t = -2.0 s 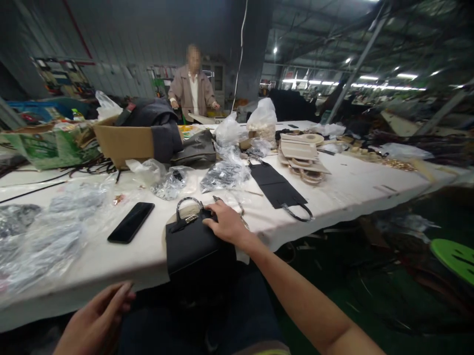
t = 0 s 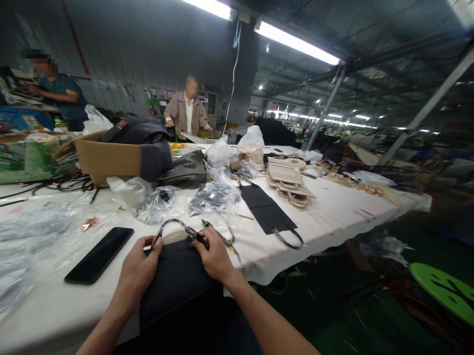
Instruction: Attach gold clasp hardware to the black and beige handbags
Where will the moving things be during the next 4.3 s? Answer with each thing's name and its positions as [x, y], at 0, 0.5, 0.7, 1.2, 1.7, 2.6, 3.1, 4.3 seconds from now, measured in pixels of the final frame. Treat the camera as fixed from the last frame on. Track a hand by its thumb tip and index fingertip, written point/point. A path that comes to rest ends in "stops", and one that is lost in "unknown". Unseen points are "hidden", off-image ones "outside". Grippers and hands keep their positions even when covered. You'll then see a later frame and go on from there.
black handbag: [178, 278] [180, 281] [179, 283] [181, 280] [182, 278] [176, 284] [181, 274] [199, 302]
small gold clasp: hidden hidden hidden hidden hidden [82, 227] [84, 204] [197, 245]
left hand: [161, 240]/[159, 241] [158, 243]/[162, 243] [157, 244]/[162, 244] [154, 248]/[161, 247] [155, 248]/[162, 247] [153, 247]/[162, 243] [151, 248]/[161, 245] [204, 250]/[195, 238]
right hand: [195, 242]/[196, 240] [195, 242]/[195, 241] [194, 242]/[193, 241] [193, 244]/[194, 243] [192, 245]/[194, 241] [89, 227]/[82, 229] [88, 212]/[85, 208] [198, 252]/[197, 238]

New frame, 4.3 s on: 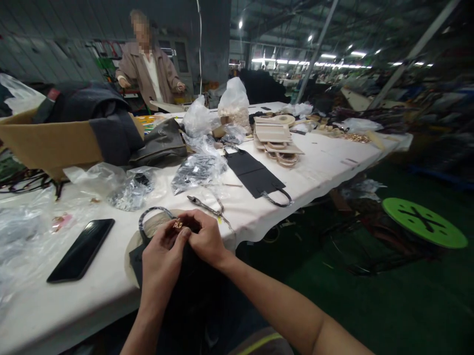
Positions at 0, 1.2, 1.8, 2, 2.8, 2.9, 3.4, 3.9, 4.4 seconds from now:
black handbag: [189, 276] [180, 277] [183, 278] [183, 280] [181, 280] [181, 279] [182, 275] [184, 274] [177, 269]
small gold clasp: [179, 225] [183, 237] [185, 235] [186, 237] [187, 239] [185, 238] [186, 233] [188, 231] [182, 227]
left hand: [187, 228]/[177, 218] [190, 240]/[188, 236] [190, 239]/[190, 234] [189, 240]/[191, 235] [189, 242]/[191, 240] [189, 241]/[191, 239] [187, 237]/[190, 230] [188, 234]/[190, 229] [184, 231]/[188, 226]
right hand: [181, 231]/[178, 219] [189, 236]/[181, 239] [189, 232]/[189, 235] [187, 233]/[186, 234] [189, 239]/[189, 240] [190, 238]/[189, 239] [186, 235]/[187, 231] [188, 234]/[187, 230] [183, 232]/[184, 228]

